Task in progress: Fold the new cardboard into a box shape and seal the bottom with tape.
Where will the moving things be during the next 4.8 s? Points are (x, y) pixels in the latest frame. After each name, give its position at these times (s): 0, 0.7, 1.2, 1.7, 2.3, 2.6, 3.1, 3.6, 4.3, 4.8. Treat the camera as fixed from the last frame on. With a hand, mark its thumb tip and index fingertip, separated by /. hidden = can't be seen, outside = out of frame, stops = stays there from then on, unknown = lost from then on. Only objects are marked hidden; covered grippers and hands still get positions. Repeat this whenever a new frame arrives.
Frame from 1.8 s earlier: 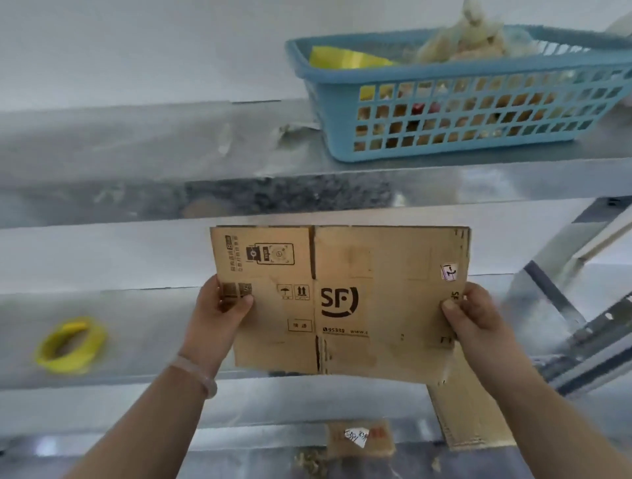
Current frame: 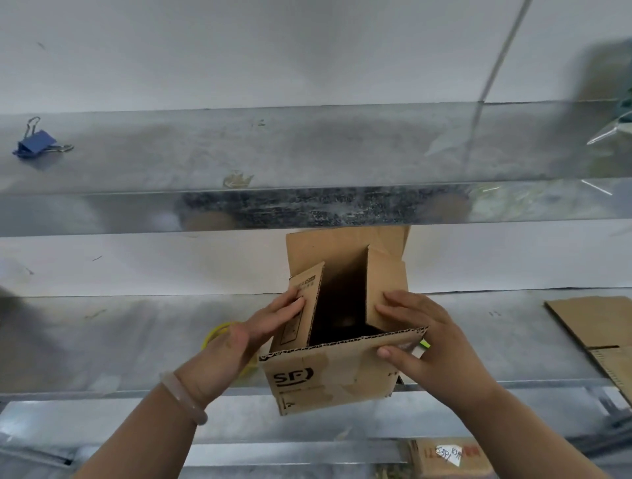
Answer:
brown SF cardboard box: (341, 331) (344, 329) (341, 325) (334, 333) (338, 351) (335, 355) (339, 350) (340, 349) (344, 349) (335, 345)
green utility knife: (426, 344) (426, 344) (426, 344) (426, 344) (426, 344) (426, 344) (426, 344) (442, 340) (452, 330) (466, 351)
left hand: (302, 316)/(304, 287) (312, 338)/(312, 303) (317, 320)/(271, 240) (302, 329)/(308, 293) (307, 357)/(308, 314) (304, 345)/(305, 311) (303, 338)/(301, 304) (308, 338)/(303, 306) (309, 336)/(313, 311) (319, 346)/(312, 319)
right hand: (380, 349)/(376, 306) (380, 336)/(399, 274) (375, 334)/(423, 238) (371, 334)/(373, 285) (373, 369)/(374, 311) (360, 351)/(364, 309) (392, 323)/(388, 302) (444, 357)/(451, 334) (447, 332)/(453, 310) (343, 345)/(349, 306)

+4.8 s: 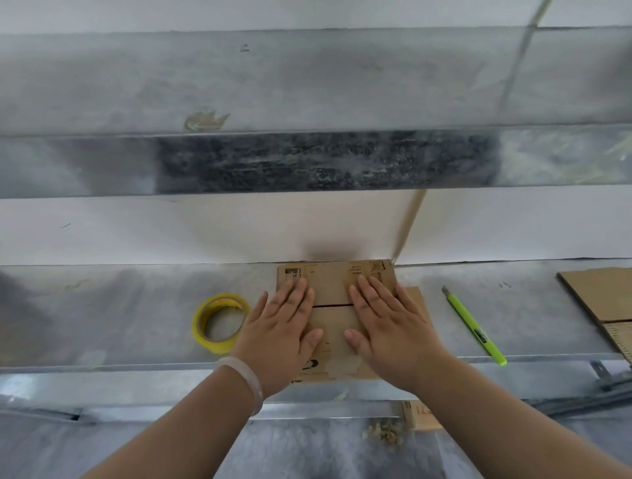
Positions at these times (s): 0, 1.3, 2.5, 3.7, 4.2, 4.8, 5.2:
yellow tape roll: (222, 322) (300, 300) (318, 278) (356, 287) stops
left hand: (319, 323)/(310, 293) (310, 298)/(311, 286) (329, 261)/(324, 268) (376, 269)/(344, 286) (360, 276)/(358, 273) (368, 275)/(354, 270) (366, 275)/(356, 269)
right hand: (346, 324)/(352, 279) (318, 297)/(308, 288) (395, 268)/(389, 273) (471, 282)/(467, 288) (438, 301)/(436, 303) (400, 312)/(399, 313) (407, 310)/(404, 312)

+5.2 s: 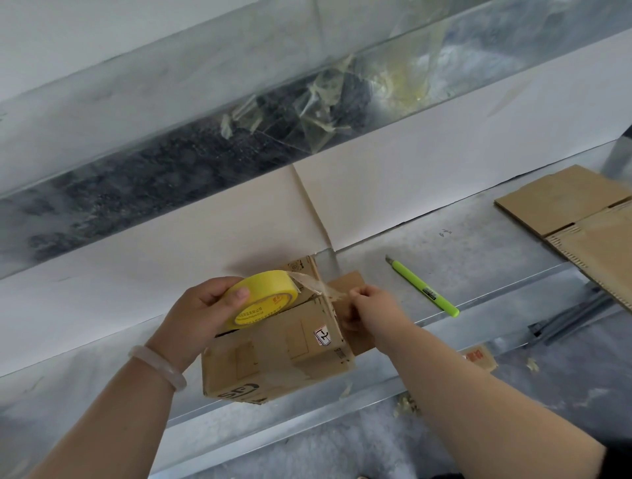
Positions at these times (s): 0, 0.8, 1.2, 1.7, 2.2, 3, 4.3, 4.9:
yellow tape roll: (263, 298) (265, 301) (264, 301) (259, 301) (258, 301) (187, 322) (136, 358) (161, 361)
left hand: (250, 292)/(259, 282) (253, 294)/(264, 284) (252, 292)/(263, 283) (257, 289)/(262, 283) (255, 289)/(257, 287) (204, 303)/(186, 308) (126, 342)/(126, 362) (162, 342)/(155, 359)
right hand: (352, 295)/(347, 299) (337, 304)/(342, 309) (362, 303)/(351, 285) (304, 319)/(310, 262) (303, 311)/(297, 255) (302, 308)/(292, 268) (302, 309)/(288, 277) (294, 310)/(287, 290)

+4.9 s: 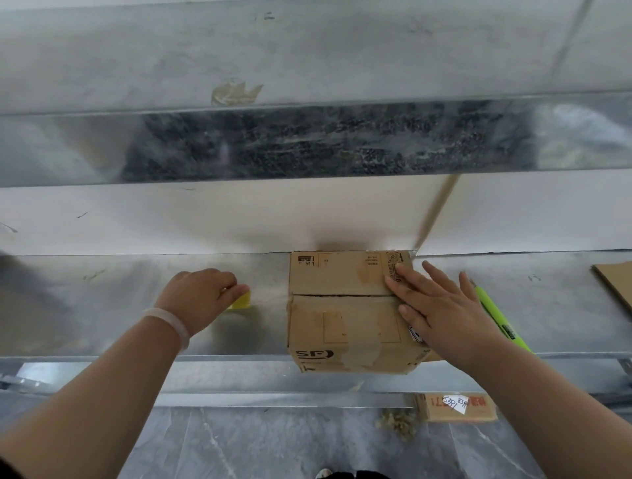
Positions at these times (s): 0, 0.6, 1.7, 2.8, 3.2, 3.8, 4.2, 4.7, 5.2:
brown SF cardboard box: (354, 311) (350, 309) (357, 304) (357, 303) (358, 302) (360, 301) (362, 301) (368, 299) (356, 302)
yellow tape roll: (238, 298) (238, 305) (242, 312) (243, 309) (236, 315) (231, 316) (239, 316) (257, 317) (271, 318)
left hand: (247, 282)/(229, 294) (244, 284)/(227, 303) (247, 289)/(232, 307) (255, 306)/(267, 295) (251, 302)/(272, 295) (246, 302)/(249, 285) (250, 295)/(264, 288) (276, 302)/(276, 293) (288, 298)/(283, 305)
right hand: (401, 300)/(384, 277) (343, 336)/(353, 293) (348, 328)/(362, 268) (291, 330)/(294, 287) (294, 329)/(298, 289) (295, 331)/(298, 289) (295, 330)/(299, 289) (302, 328)/(305, 287) (404, 282)/(404, 250)

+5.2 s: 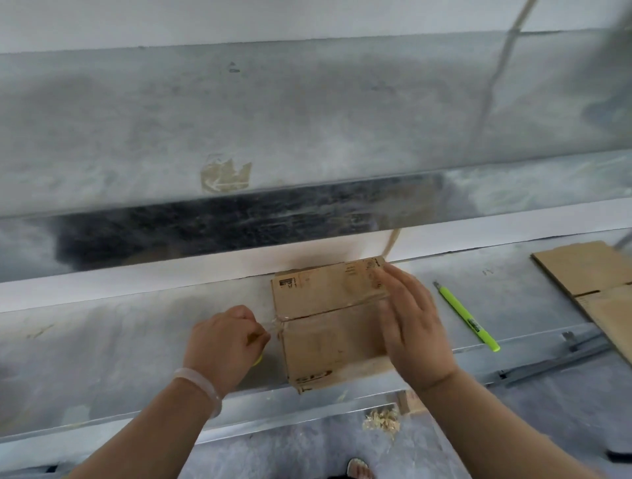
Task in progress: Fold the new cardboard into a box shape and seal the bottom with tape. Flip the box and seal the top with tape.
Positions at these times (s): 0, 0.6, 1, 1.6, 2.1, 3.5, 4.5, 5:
yellow tape roll: (254, 351) (253, 352) (252, 355) (248, 351) (245, 351) (225, 330) (211, 341) (211, 341)
green utility knife: (467, 317) (453, 298) (332, 359) (257, 357) (253, 363) (218, 351) (502, 329) (502, 329)
left hand: (269, 327)/(265, 335) (265, 333)/(267, 339) (264, 325)/(264, 332) (258, 324)/(261, 327) (257, 325)/(259, 328) (232, 313)/(233, 313) (252, 339)/(236, 312) (305, 303)/(298, 305)
right hand: (382, 299)/(378, 268) (460, 308)/(454, 308) (346, 355)/(326, 350) (284, 377)/(270, 350) (275, 379)/(264, 343) (268, 370)/(255, 323) (424, 298)/(418, 274) (358, 292)/(383, 276)

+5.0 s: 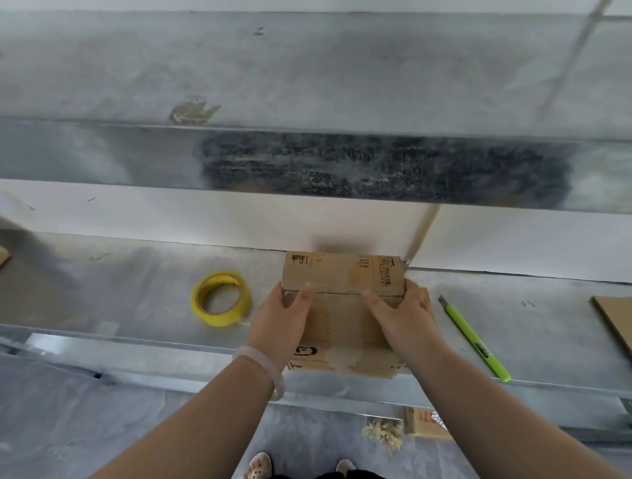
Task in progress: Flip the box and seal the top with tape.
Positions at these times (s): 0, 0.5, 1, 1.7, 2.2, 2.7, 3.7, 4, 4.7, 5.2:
brown SF cardboard box: (344, 311) (345, 312) (346, 311) (345, 310) (344, 311) (348, 311) (353, 321) (371, 321) (358, 333) (343, 304)
left hand: (309, 282)/(305, 284) (302, 281)/(299, 293) (334, 321)/(329, 297) (338, 284)/(290, 241) (304, 280)/(282, 250) (286, 275)/(301, 278) (270, 310)/(275, 302) (284, 270)/(282, 259) (326, 340)/(307, 234) (321, 337)/(289, 262)
right hand: (364, 285)/(400, 278) (380, 284)/(390, 275) (349, 327)/(353, 301) (342, 285)/(391, 244) (371, 287)/(395, 245) (395, 283)/(407, 262) (409, 297)/(421, 259) (405, 279)/(420, 259) (330, 286)/(323, 234) (370, 365)/(383, 291)

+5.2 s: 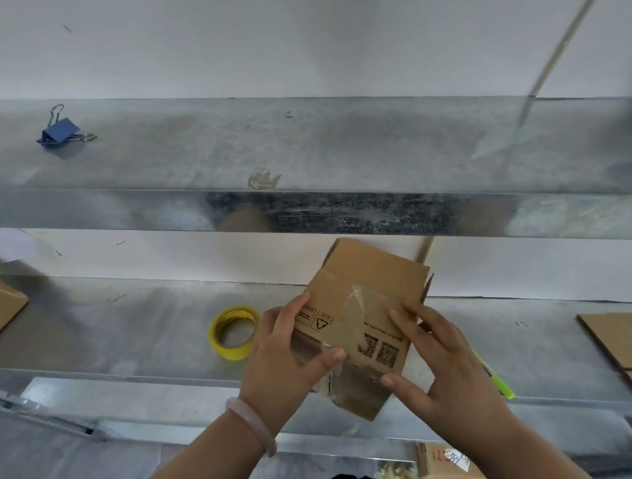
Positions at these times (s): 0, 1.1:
brown SF cardboard box: (357, 326) (333, 307)
yellow tape roll: (236, 332) (241, 317)
left hand: (341, 356)/(308, 292) (242, 336)/(244, 327)
right hand: (388, 376)/(391, 313) (328, 325)/(323, 291)

